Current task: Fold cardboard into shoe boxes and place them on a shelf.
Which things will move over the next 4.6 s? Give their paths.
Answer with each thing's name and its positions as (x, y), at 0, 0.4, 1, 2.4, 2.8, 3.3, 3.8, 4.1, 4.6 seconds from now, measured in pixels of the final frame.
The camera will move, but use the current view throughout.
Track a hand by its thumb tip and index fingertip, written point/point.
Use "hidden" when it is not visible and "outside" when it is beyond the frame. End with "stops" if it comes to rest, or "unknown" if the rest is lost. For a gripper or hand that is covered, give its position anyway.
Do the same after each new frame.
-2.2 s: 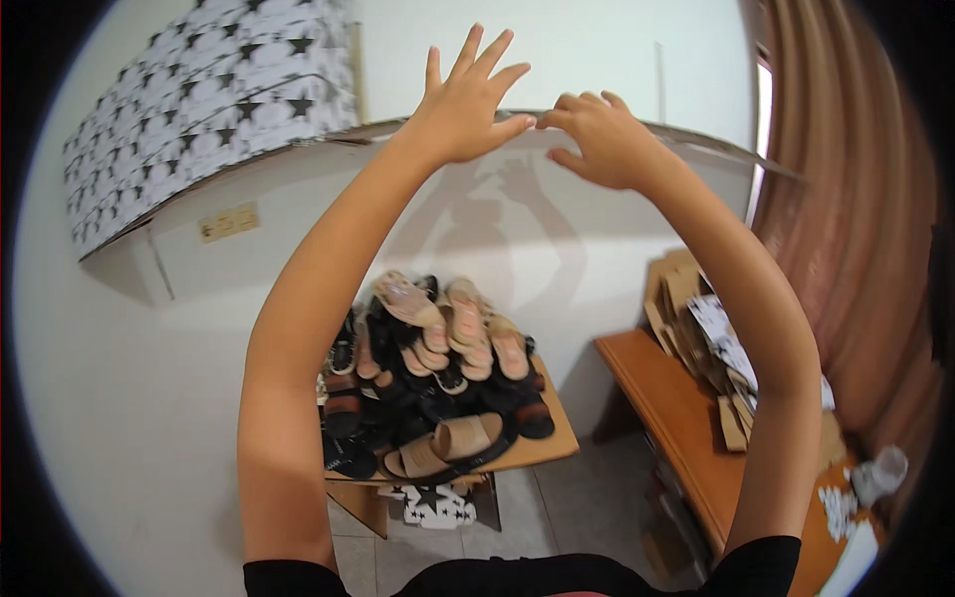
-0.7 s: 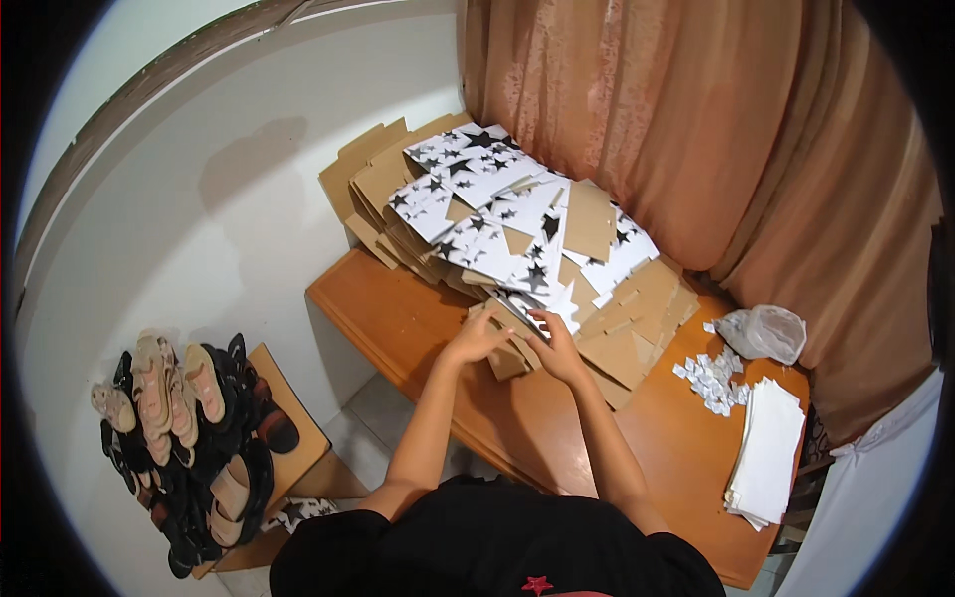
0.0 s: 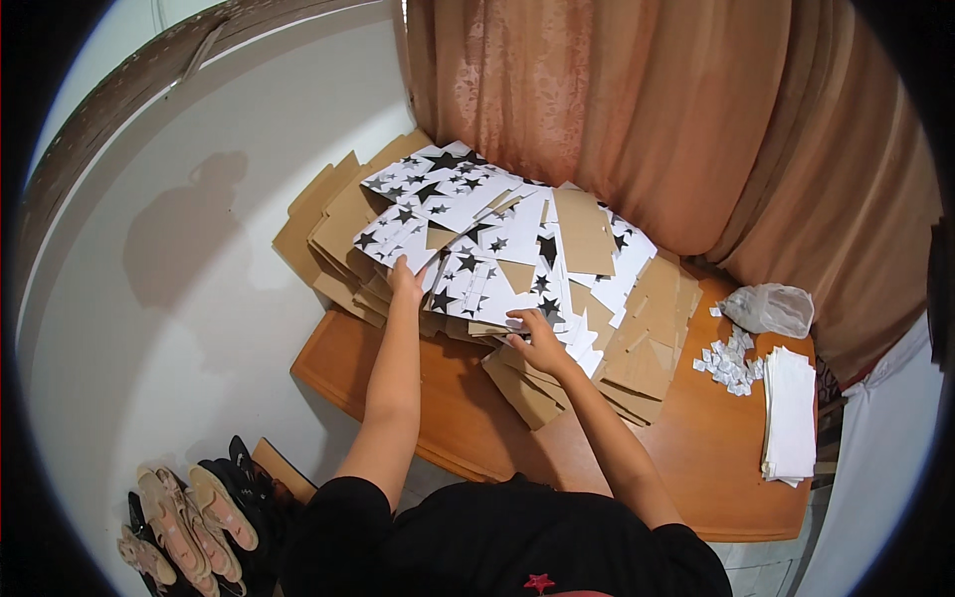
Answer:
star-patterned cardboard shoe box: (436, 201) (441, 204) (595, 222) (697, 444) (702, 453) (690, 439) (693, 436) (694, 438) (687, 443)
left hand: (408, 253)/(406, 256) (408, 252)/(408, 259) (535, 320)/(534, 304) (653, 489)/(659, 446) (667, 462)/(648, 471) (639, 443)/(638, 454) (655, 448)/(647, 438) (689, 469)/(655, 431) (675, 501)/(666, 433)
right hand: (515, 338)/(513, 317) (556, 353)/(557, 329) (680, 372)/(697, 346) (731, 480)/(742, 468) (739, 497)/(740, 491) (761, 474)/(747, 483) (756, 477)/(765, 477) (759, 481)/(785, 468) (748, 475)/(755, 463)

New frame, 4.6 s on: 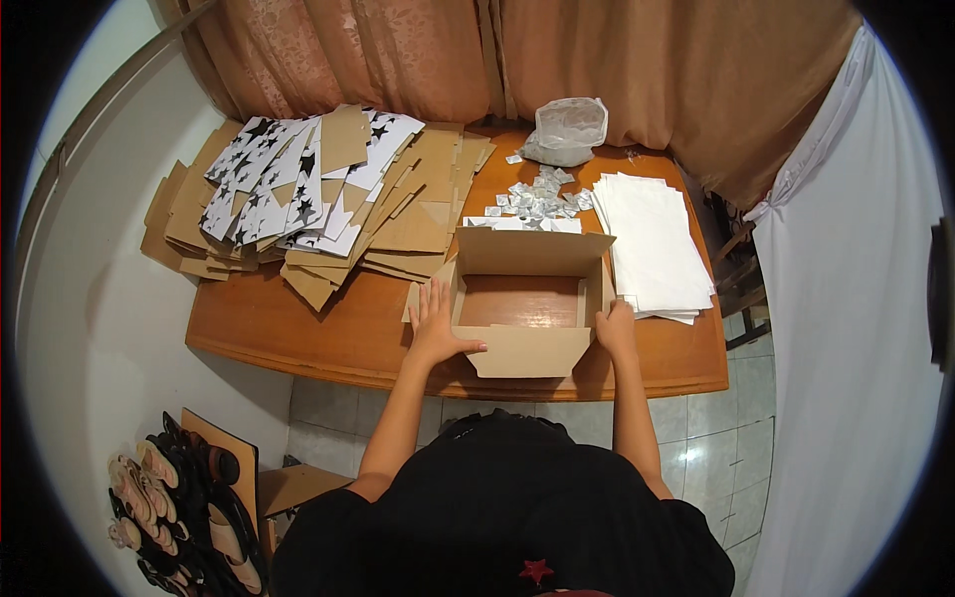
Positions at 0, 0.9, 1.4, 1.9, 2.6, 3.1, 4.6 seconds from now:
left hand: (486, 353)/(446, 281) (508, 337)/(491, 284) unknown
right hand: (601, 313)/(612, 300) (590, 312)/(600, 285) (625, 289)/(617, 287) (561, 301)/(583, 262) (553, 297)/(581, 254) (552, 294)/(580, 256) (562, 295)/(589, 268)

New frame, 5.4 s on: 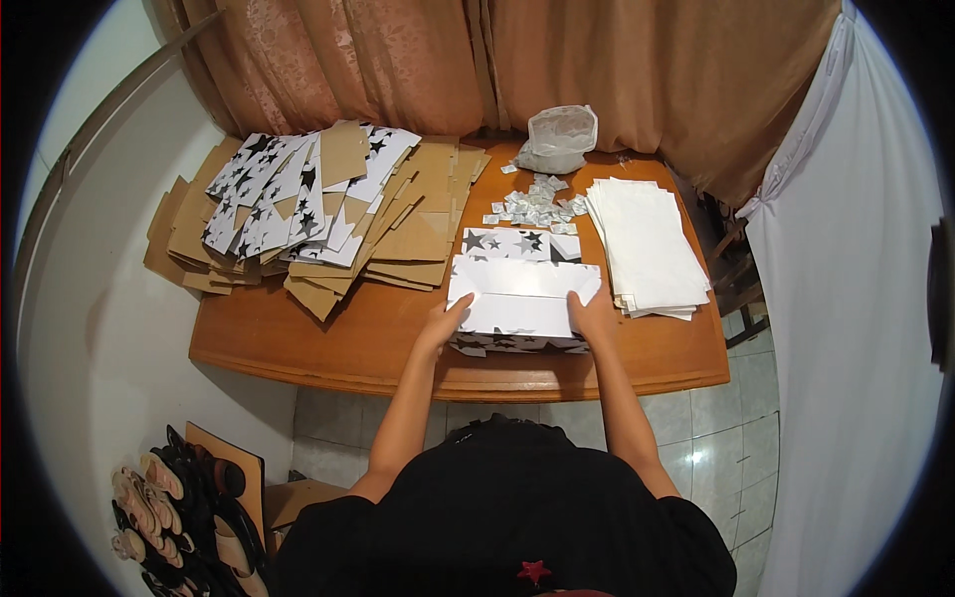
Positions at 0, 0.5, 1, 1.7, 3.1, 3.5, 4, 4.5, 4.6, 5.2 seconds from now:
star-patterned cardboard shoe box: (522, 296) (501, 256) (510, 266) (532, 284) (506, 274) (501, 269) (516, 248) (556, 239) (564, 236) (567, 232)
left hand: (474, 299)/(462, 300) (475, 272)/(437, 234) (573, 332)/(597, 309) (486, 338)/(472, 315) (462, 327)/(462, 318) (468, 326)/(464, 317) (495, 318)/(490, 309) (592, 302)/(592, 294) (603, 297)/(602, 289) (625, 239)/(630, 273)
right hand: (572, 295)/(601, 282) (552, 294)/(574, 276) (604, 268)/(591, 279) (593, 285)/(586, 287) (526, 313)/(526, 305) (575, 312)/(581, 290) (565, 295)/(577, 270) (631, 313)/(640, 299) (635, 308)/(640, 302) (651, 279)/(652, 279)

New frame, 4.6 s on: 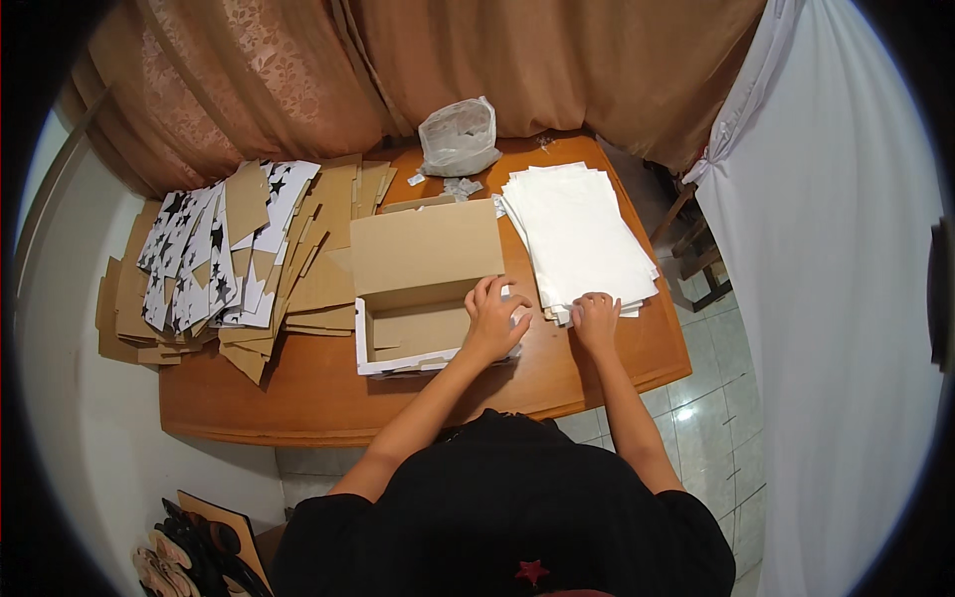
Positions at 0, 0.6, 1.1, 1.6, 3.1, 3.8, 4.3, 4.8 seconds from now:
star-patterned cardboard shoe box: (433, 298) (436, 292) (436, 292) (436, 292) (418, 301) stops
white tissue paper sheet: (579, 236) (578, 249) (524, 249) (444, 284) (432, 276) (425, 289) (417, 285) (411, 290)
left hand: (526, 318)/(525, 309) (549, 242)/(562, 275) (493, 247)/(501, 233) (405, 289)/(400, 271) (496, 350)/(483, 356) (412, 312)/(402, 270) (466, 298)/(465, 254) (465, 304)/(459, 257)
right hand: (574, 312)/(579, 304) (580, 288)/(581, 288) (504, 350)/(504, 342) (461, 297)/(455, 276) (460, 273)/(455, 243) (468, 258)/(479, 236) (494, 242)/(498, 230) (497, 257)/(497, 246)

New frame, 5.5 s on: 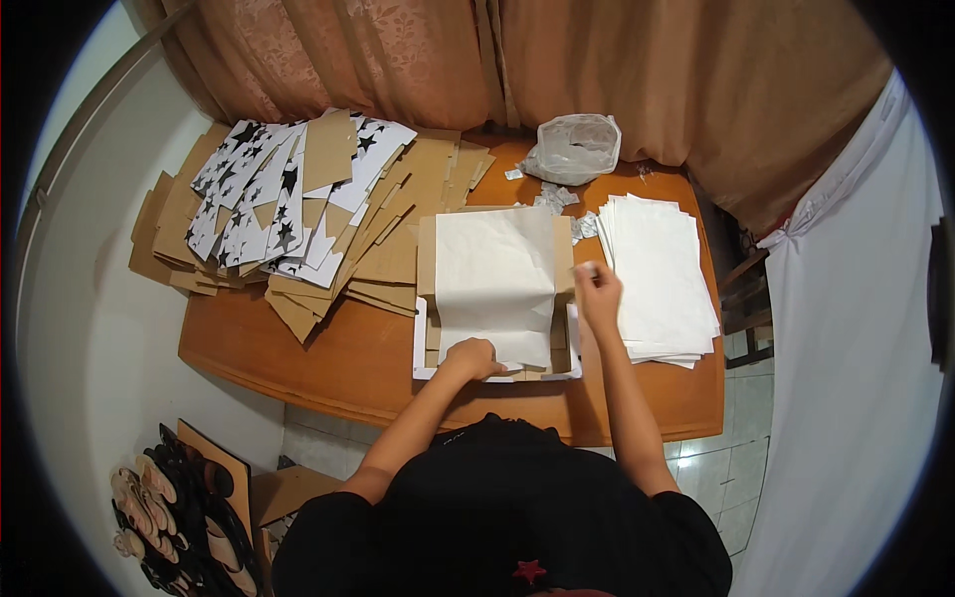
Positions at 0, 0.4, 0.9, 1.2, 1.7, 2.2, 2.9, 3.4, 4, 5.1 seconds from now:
white tissue paper sheet: (495, 288) (503, 285) (497, 284) (498, 282) (497, 285) (496, 291) (507, 297) (505, 313) (503, 326) (502, 331)
small silica gel packet: (588, 273) (518, 346) (522, 343) (520, 340) (521, 328) (515, 335) (515, 335) (515, 335) hidden hidden
left hand: (505, 371)/(487, 365) (511, 356)/(499, 357) (518, 361)/(501, 353) (512, 361)/(485, 355) (498, 346)/(486, 343) (450, 276)/(427, 258) (465, 282)/(446, 263) (459, 287)/(454, 276) (443, 303)/(449, 298) (497, 351)/(500, 317)
right hand: (580, 272)/(582, 272) (514, 350)/(519, 342) (520, 345)/(525, 336) (516, 350)/(522, 342) (517, 339)/(522, 333) (551, 285)/(566, 264) (567, 291)/(571, 288) (570, 293)/(572, 291) (576, 305)/(569, 298) (529, 351)/(523, 312)

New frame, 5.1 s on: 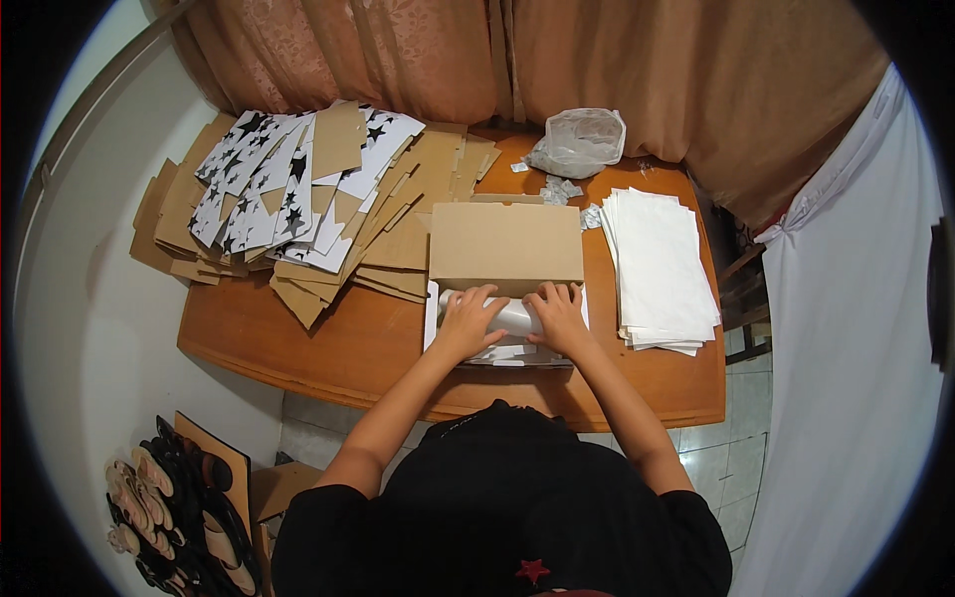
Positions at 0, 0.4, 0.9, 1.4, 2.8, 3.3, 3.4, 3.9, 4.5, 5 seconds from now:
star-patterned cardboard shoe box: (507, 287) (506, 287) (507, 292) (506, 316) (524, 291) stops
left hand: (503, 336)/(506, 302) (514, 347)/(511, 307) (503, 353)/(498, 322) (459, 359)/(426, 333) (501, 355)/(507, 337) (500, 351)/(508, 337) (500, 351)/(508, 337) (498, 353)/(508, 340) (502, 346)/(510, 331) (497, 339)/(508, 323)
right hand: (533, 337)/(528, 298) (553, 261)/(577, 236) (617, 245)/(597, 236) (577, 339)/(579, 325) (559, 336)/(563, 319) (565, 335)/(567, 319) (567, 336)/(568, 321) (569, 338)/(566, 321) (532, 344)/(535, 332) (526, 334)/(525, 332)

